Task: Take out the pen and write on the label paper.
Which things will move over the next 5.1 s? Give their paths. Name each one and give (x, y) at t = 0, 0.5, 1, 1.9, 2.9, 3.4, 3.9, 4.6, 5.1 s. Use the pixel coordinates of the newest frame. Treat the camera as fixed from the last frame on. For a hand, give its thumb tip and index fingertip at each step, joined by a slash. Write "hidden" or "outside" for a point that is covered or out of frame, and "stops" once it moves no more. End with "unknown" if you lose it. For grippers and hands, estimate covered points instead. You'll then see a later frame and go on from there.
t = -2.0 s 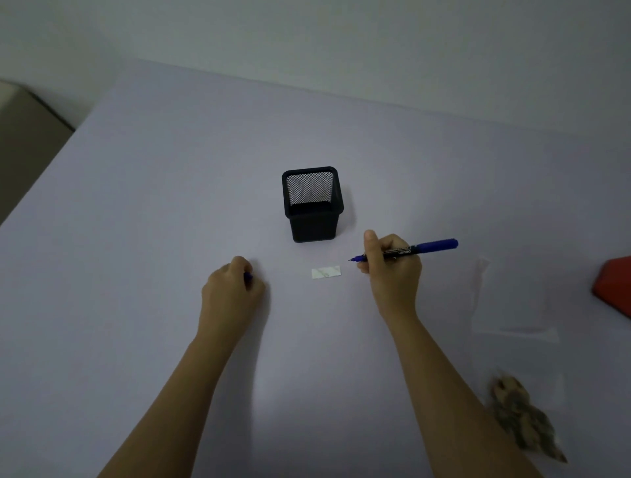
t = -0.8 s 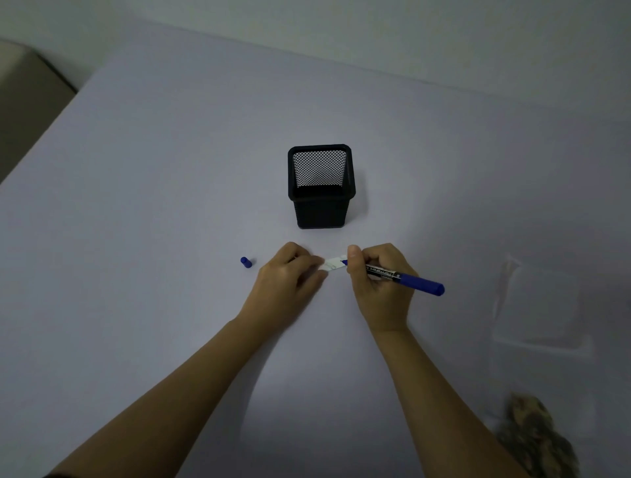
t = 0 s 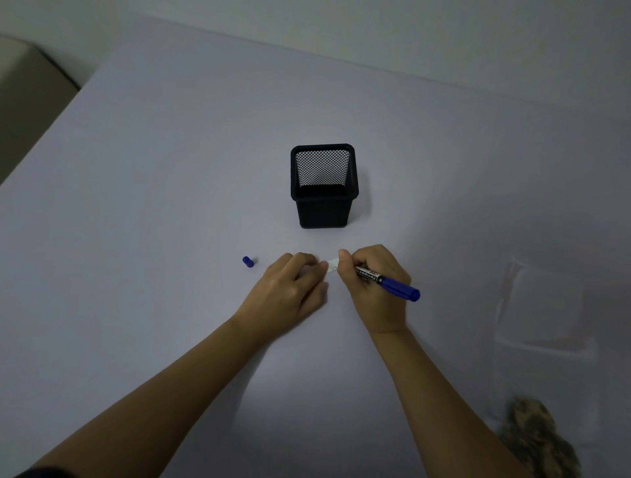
blue marker pen: (379, 279) (380, 287) (384, 275) (375, 271) (371, 263) stops
left hand: (324, 280)/(320, 268) (327, 276)/(323, 266) (329, 268)/(327, 252) (323, 285)/(328, 276) (323, 286)/(330, 275) (323, 286)/(329, 278) (328, 272)/(330, 267) (329, 272)/(325, 270) (329, 273)/(325, 271)

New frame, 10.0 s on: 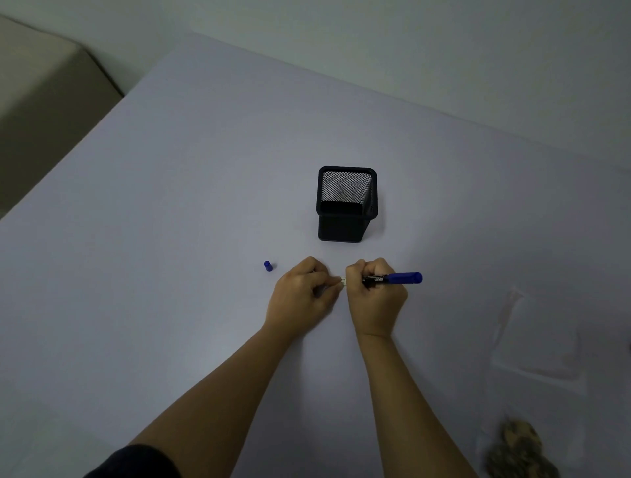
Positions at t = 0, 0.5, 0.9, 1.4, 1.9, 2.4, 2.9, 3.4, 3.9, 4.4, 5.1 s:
blue marker pen: (385, 279) (383, 278) (385, 278) (386, 278) (462, 302) (445, 313) (397, 289) (391, 296) (374, 287) (417, 201) (351, 196)
small blue pen cap: (268, 265) (268, 265) (268, 265) (268, 265) (268, 265) (268, 265) (309, 274) (313, 285) (317, 288) (345, 200) hidden
left hand: (342, 283)/(336, 284) (343, 281)/(336, 283) (342, 283)/(336, 283) (341, 283)/(336, 282) (339, 281)/(338, 276) (315, 275)/(309, 270) (305, 279)/(318, 274) (309, 287)/(324, 283) (311, 269)/(309, 309) (310, 191)/(317, 194) (313, 199)/(307, 177)
right hand: (360, 261)/(360, 279) (360, 261)/(360, 279) (364, 260)/(362, 281) (366, 261)/(363, 279) (454, 265)/(432, 279) (434, 283)/(417, 289) (394, 262)/(376, 279) (382, 272)/(367, 289) (356, 263)/(353, 293) (445, 171)/(449, 177) (374, 181)/(407, 147)

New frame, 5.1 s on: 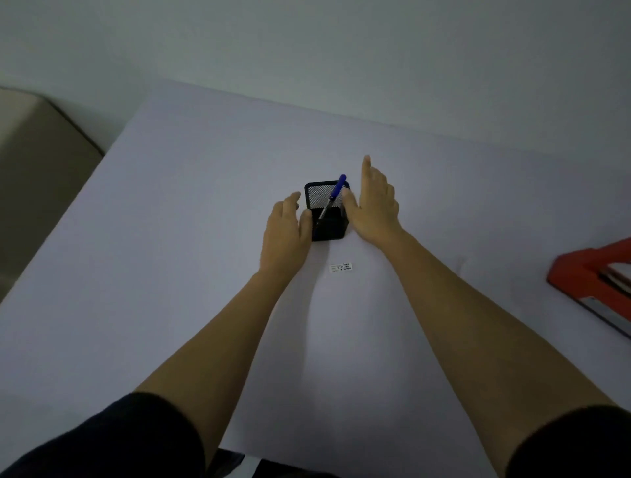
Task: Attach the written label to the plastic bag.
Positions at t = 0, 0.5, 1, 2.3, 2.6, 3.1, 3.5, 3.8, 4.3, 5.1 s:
small white label: (341, 267) (341, 267) (345, 271) (362, 268) (410, 286) (471, 299) (508, 321) (541, 335) (579, 349) (578, 358)
left hand: (306, 212)/(297, 196) (331, 277)/(327, 265) (330, 274)/(326, 268) (345, 268)/(346, 259) (376, 274)/(382, 264) (422, 283)/(437, 280) (445, 296)/(462, 300) (460, 303)/(478, 307) (492, 319)/(501, 299) (488, 324)/(495, 313)
right hand: (348, 191)/(368, 162) (354, 276)/(356, 255) (354, 275)/(351, 268) (369, 270)/(368, 262) (407, 285)/(402, 271) (451, 291)/(448, 280) (474, 306)/(478, 291) (487, 318)/(493, 303) (513, 324)/(519, 314) (509, 329)/(515, 318)

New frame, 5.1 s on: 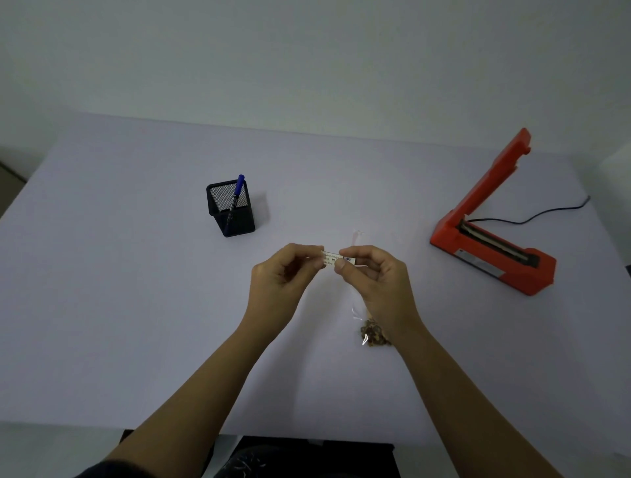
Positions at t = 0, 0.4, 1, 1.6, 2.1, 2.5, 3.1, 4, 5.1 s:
small white label: (338, 259) (340, 257) (339, 249) (270, 237) (251, 254) (354, 259) (379, 265) stops
white label backing strip: hidden hidden (340, 244) (288, 278) (267, 286) stops
clear plastic bag of snacks: (367, 304) (367, 304) (367, 304) (367, 304) (367, 304) (384, 279) (378, 291) stops
left hand: (320, 262)/(322, 252) (323, 259)/(326, 247) (319, 247)/(326, 246) (248, 244)/(252, 239) (237, 258)/(239, 254) (341, 259)/(344, 256) (370, 263)/(371, 262) (365, 264)/(362, 258) (362, 277)/(364, 263)
right hand: (337, 264)/(339, 255) (339, 262)/(340, 252) (338, 252)/(339, 243) (285, 282)/(286, 275) (281, 276)/(288, 262) (400, 274)/(396, 265) (394, 270)/(391, 261) (391, 270)/(389, 262) (393, 281)/(387, 263)

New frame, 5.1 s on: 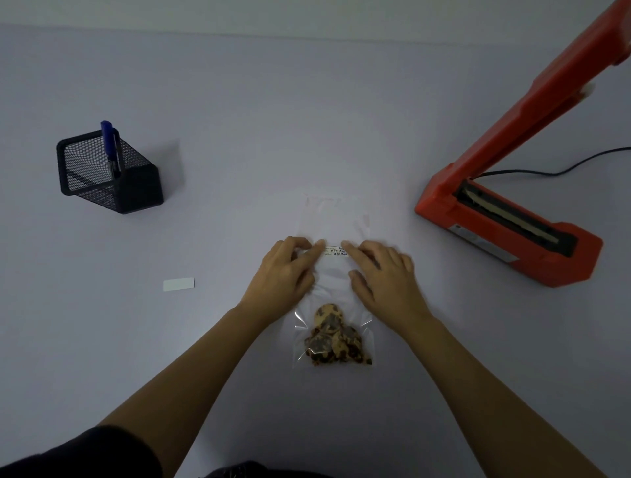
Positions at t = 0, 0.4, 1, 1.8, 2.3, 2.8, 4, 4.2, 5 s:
blue marker pen: (112, 161) (112, 161) (112, 161) (112, 161) (112, 161) (112, 161) (126, 131) (184, 57) (220, 4)
small white label: (334, 250) (336, 251) (335, 251) (321, 231) (292, 101) (304, 79) (291, 77) stops
clear plastic bag of snacks: (334, 284) (334, 284) (334, 284) (321, 263) (291, 141) (303, 112) (293, 106) stops
black mesh pen holder: (110, 172) (110, 172) (110, 172) (110, 172) (110, 172) (110, 172) (132, 145) (188, 74) (216, 22)
left hand: (311, 267)/(318, 244) (312, 269)/(323, 246) (315, 269)/(321, 243) (286, 240)/(289, 238) (261, 111)/(263, 111) (274, 86)/(266, 82) (147, 138)/(86, 101) (205, 61)/(149, 24) (235, 13)/outside
right hand: (355, 269)/(349, 242) (356, 271)/(347, 245) (356, 270)/(348, 245) (314, 331)/(340, 280) (292, 183)/(327, 145) (305, 150)/(328, 124) (266, 214)/(283, 185) stops

